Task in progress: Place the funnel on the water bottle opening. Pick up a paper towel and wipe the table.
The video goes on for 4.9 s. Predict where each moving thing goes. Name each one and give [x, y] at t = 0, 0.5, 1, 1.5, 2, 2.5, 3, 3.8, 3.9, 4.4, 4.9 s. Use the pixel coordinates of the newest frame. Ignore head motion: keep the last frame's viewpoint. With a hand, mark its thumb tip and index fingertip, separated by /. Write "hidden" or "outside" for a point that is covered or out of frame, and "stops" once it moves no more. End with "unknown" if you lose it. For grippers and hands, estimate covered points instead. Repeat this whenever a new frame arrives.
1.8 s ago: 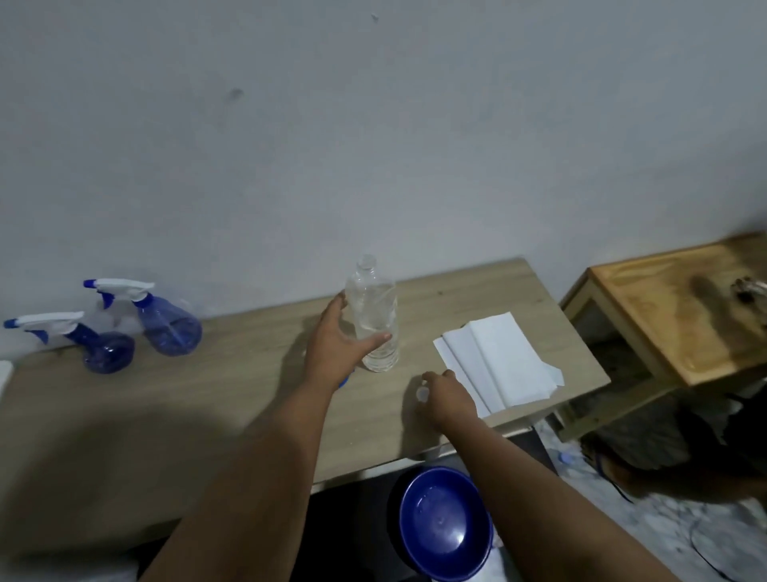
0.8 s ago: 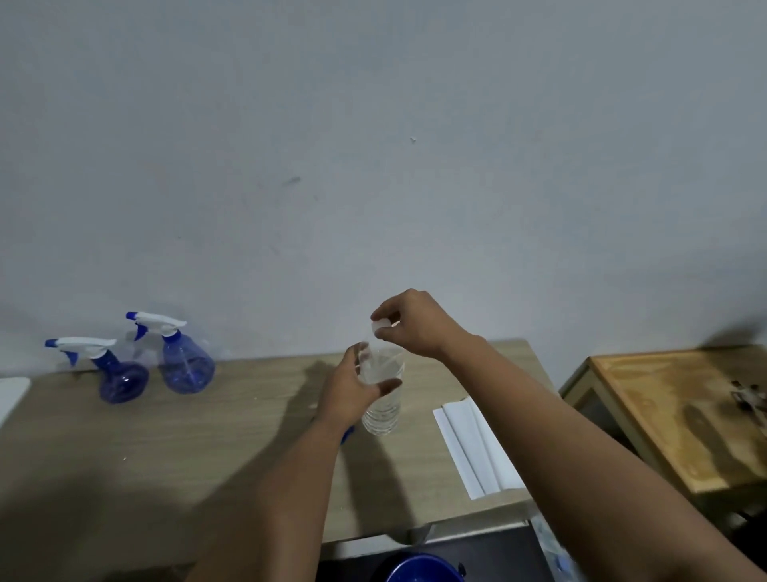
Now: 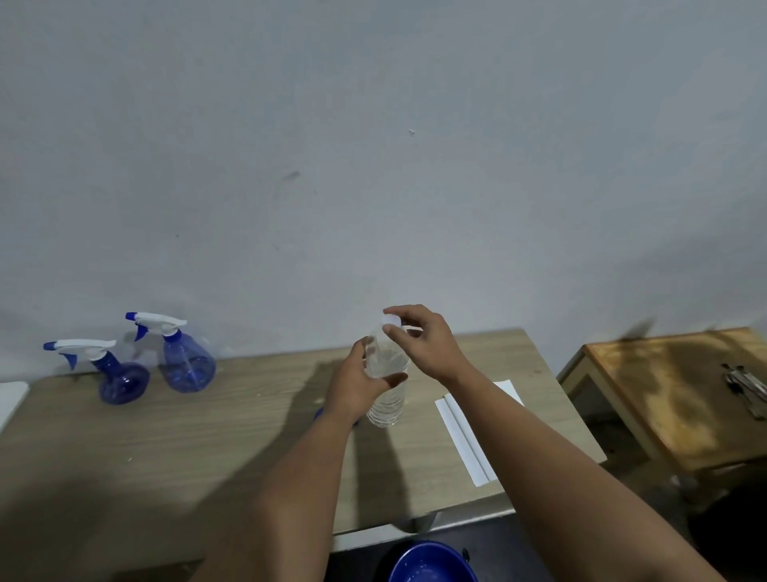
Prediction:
clear plastic water bottle: [387, 372] [390, 373] [387, 372] [387, 372] [386, 371] [387, 363] [372, 316] [359, 318] stops
white bottle cap: [391, 320] [397, 324] [391, 323] [390, 324] [386, 324] [386, 314] [375, 267] [358, 271] stops
small blue funnel: [319, 414] [319, 414] [319, 414] [319, 414] [337, 417] [337, 403] [325, 351] [319, 361] stops
left hand: [408, 377]/[375, 341] [415, 377]/[379, 344] [412, 376]/[374, 343] [409, 385]/[377, 344] [359, 439]/[329, 400] [346, 417]/[328, 384] [332, 366]/[317, 340] [325, 375]/[302, 342] [325, 378]/[304, 346] [409, 406]/[389, 382] [472, 426]/[456, 412]
right hand: [384, 330]/[387, 313] [378, 330]/[392, 324] [379, 327]/[392, 326] [375, 343]/[389, 320] [367, 384]/[396, 343] [365, 375]/[390, 347] [352, 326]/[377, 305] [339, 328]/[375, 295] [340, 334]/[382, 296] [462, 370]/[493, 353] [514, 393]/[529, 381]

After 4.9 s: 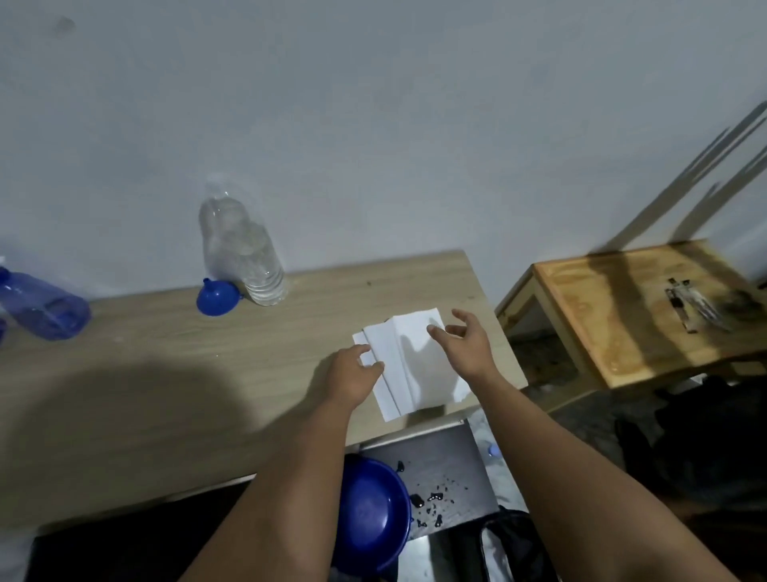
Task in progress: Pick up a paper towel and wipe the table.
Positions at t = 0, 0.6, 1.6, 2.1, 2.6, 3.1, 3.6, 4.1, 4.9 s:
white paper towel: [416, 360] [423, 358] [391, 331] [303, 346] [138, 394] outside outside outside outside
left hand: [381, 364]/[369, 348] [388, 349]/[384, 341] [376, 299]/[376, 299] [260, 324]/[254, 323] [96, 375]/[118, 373] outside outside outside outside
right hand: [430, 326]/[452, 312] [439, 325]/[455, 311] [404, 310]/[401, 314] [328, 325]/[330, 299] [148, 348]/[153, 330] [5, 381]/[9, 357] outside outside outside

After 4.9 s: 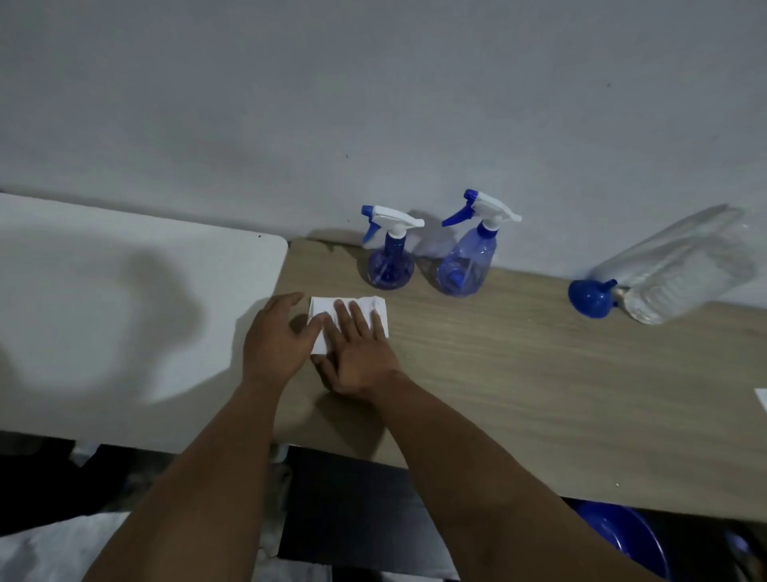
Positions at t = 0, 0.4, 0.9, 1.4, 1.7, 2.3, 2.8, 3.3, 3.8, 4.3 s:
white paper towel: [349, 319] [457, 324] [673, 365] [716, 444] [583, 401] [285, 362] [390, 454] [652, 466] outside outside
left hand: [320, 316]/[302, 296] [379, 330]/[355, 309] [513, 376]/[493, 354] [499, 406]/[464, 380] [400, 410]/[374, 383] [217, 404]/[192, 380] [362, 439]/[327, 414] [569, 475]/[538, 448] [679, 487]/[638, 450] outside
right hand: [317, 355]/[329, 312] [423, 356]/[443, 314] [633, 382]/[657, 351] [657, 440]/[701, 430] [523, 400]/[570, 384] [228, 402]/[266, 353] [366, 527]/[376, 446] [612, 529]/[628, 448] [762, 546]/outside outside

